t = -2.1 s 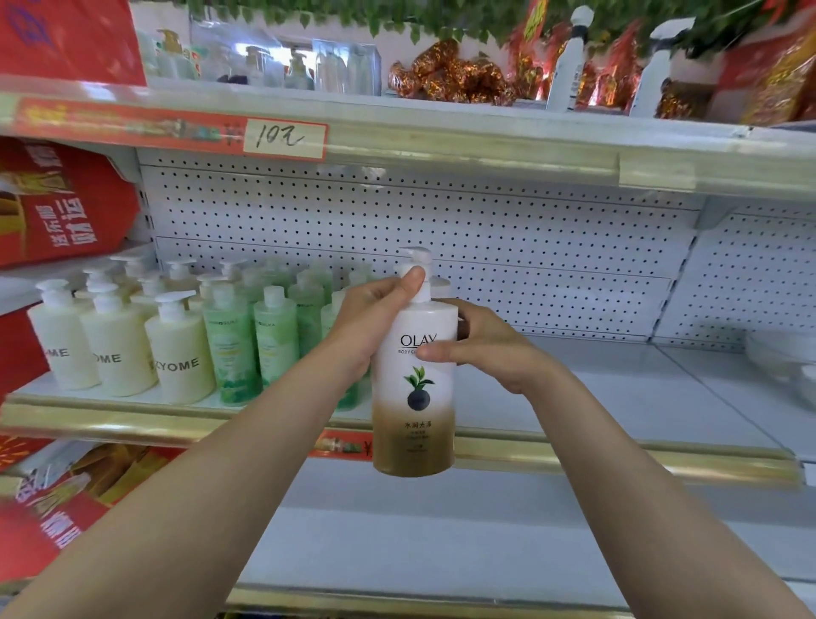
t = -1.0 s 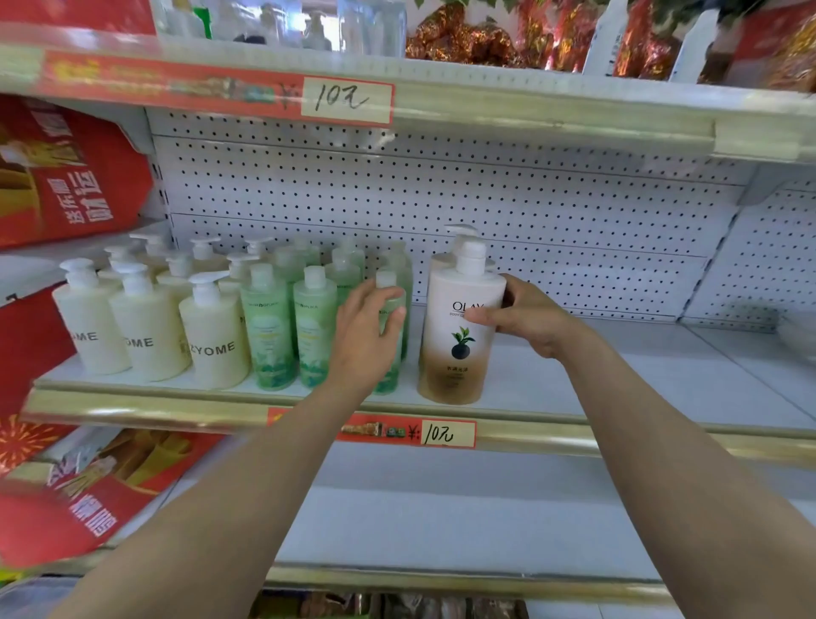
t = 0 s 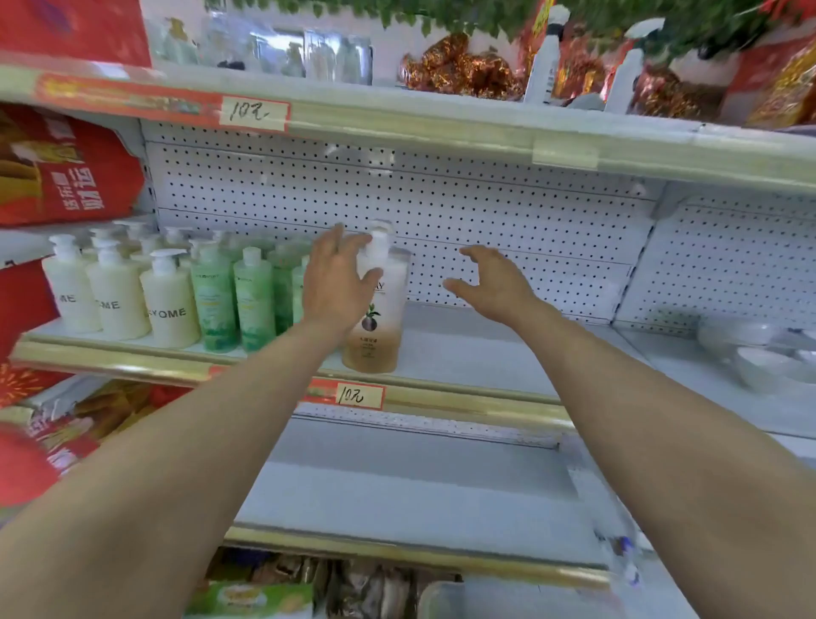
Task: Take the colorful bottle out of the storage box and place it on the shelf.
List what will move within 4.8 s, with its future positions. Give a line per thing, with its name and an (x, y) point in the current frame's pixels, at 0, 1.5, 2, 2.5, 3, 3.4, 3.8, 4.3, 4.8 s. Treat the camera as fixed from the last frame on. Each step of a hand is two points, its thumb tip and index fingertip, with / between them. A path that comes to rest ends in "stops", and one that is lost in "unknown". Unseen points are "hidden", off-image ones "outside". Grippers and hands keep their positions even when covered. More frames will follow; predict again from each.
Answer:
left hand: (375, 269)/(364, 237) outside outside outside outside outside outside outside (505, 568)/(498, 578)
right hand: (445, 278)/(463, 250) outside outside outside outside outside outside outside (575, 618)/outside

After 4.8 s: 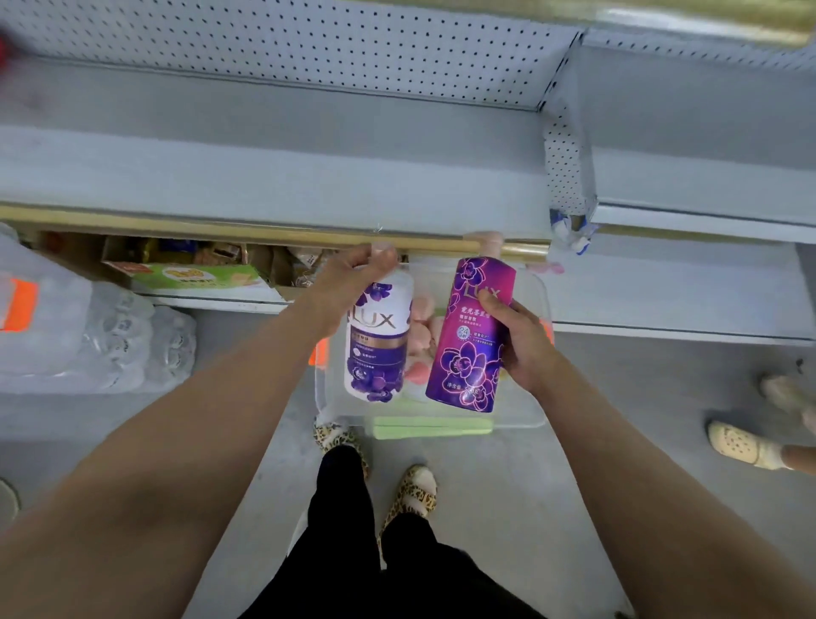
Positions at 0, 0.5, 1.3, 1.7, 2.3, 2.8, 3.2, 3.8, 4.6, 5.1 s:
magenta and purple Lux bottle: (472, 332) (502, 88) outside outside outside stops
white and purple Lux bottle: (379, 332) (331, 267) outside outside outside outside outside outside stops
left hand: (397, 254)/(395, 263) outside/(315, 53) outside outside unknown
right hand: (474, 300)/(472, 301) outside/(477, 18) outside outside outside outside outside outside outside (479, 295)/(495, 274)

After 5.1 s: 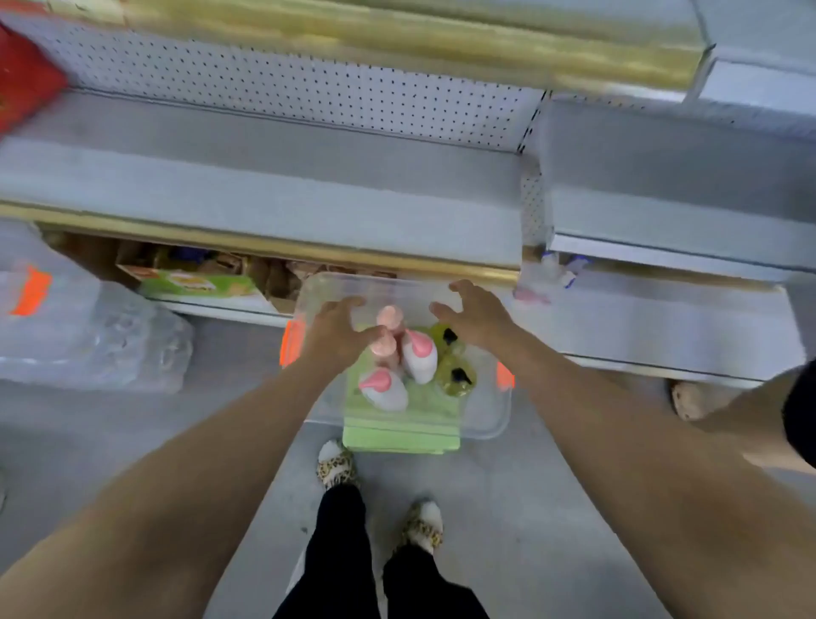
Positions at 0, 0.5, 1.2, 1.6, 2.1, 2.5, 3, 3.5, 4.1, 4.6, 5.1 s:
white Dove bottle with pink pump: (420, 356) (414, 349) (417, 360) (429, 362) (468, 260) outside outside outside outside stops
white Dove bottle with pink pump: (384, 388) (383, 385) (386, 381) (372, 376) (384, 323) (367, 163) (338, 92) (366, 64) outside outside outside
left hand: (386, 331)/(363, 305) (387, 398)/(388, 362) (388, 382)/(393, 361) (387, 359)/(387, 342) (386, 218)/(392, 234) outside outside outside outside unknown
right hand: (431, 304)/(453, 288) (405, 349)/(420, 335) (417, 350)/(425, 336) (444, 335)/(453, 331) (499, 172)/(483, 152) outside outside outside outside outside outside

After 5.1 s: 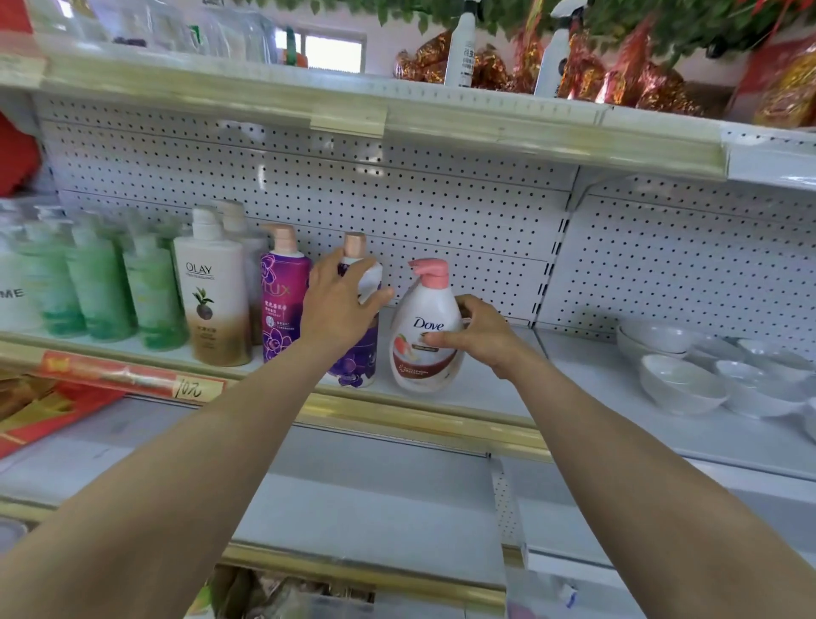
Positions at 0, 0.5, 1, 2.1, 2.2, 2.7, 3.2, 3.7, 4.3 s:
left hand: (386, 287)/(370, 258) (382, 294)/(370, 263) (390, 297)/(375, 251) outside/(367, 613) outside outside outside outside outside
right hand: (423, 339)/(441, 309) (417, 351)/(439, 320) (451, 309)/(478, 269) outside outside outside outside outside outside

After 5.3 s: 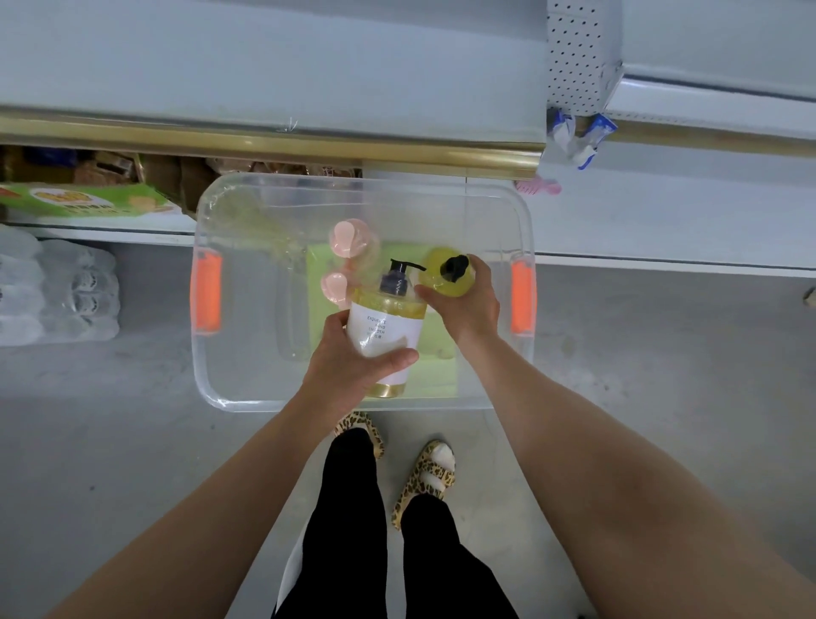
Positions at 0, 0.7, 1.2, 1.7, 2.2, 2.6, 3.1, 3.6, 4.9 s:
yellow bottle with black pump: (385, 338) (417, 347) hidden hidden hidden hidden hidden hidden hidden
yellow bottle with black pump: (449, 272) (542, 263) hidden hidden hidden hidden hidden hidden hidden
left hand: (420, 356)/(371, 317) (554, 412)/(406, 330) unknown
right hand: (420, 284)/(466, 257) (605, 233)/(551, 206) unknown

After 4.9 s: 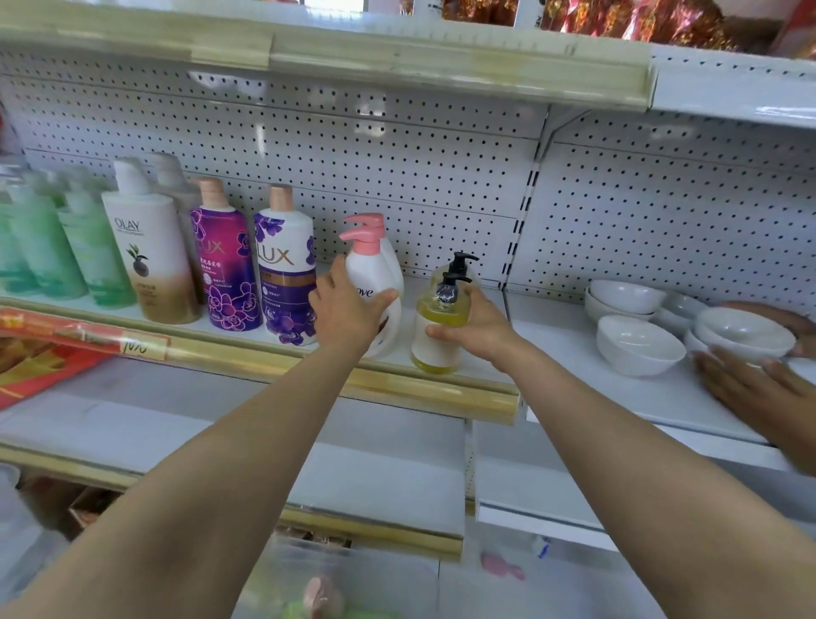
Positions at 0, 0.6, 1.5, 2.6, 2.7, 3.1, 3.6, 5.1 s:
slim pink pump bottle: (323, 595) (323, 595) (323, 595) (311, 598) (316, 617) (330, 596) (415, 448) (530, 305)
slim pink pump bottle: outside outside outside outside outside outside (299, 557) (488, 352)
left hand: (394, 290)/(338, 257) (327, 293)/(285, 260) (294, 600)/(266, 564) outside outside (278, 591)/(271, 607) (321, 447)/(335, 480) (505, 265)/(483, 292)
right hand: (418, 332)/(454, 290) (384, 296)/(426, 265) (343, 583)/(372, 559) (301, 617)/(310, 583) (305, 614)/(319, 583) (321, 577)/(338, 559) (434, 388)/(434, 393) (517, 271)/(506, 271)

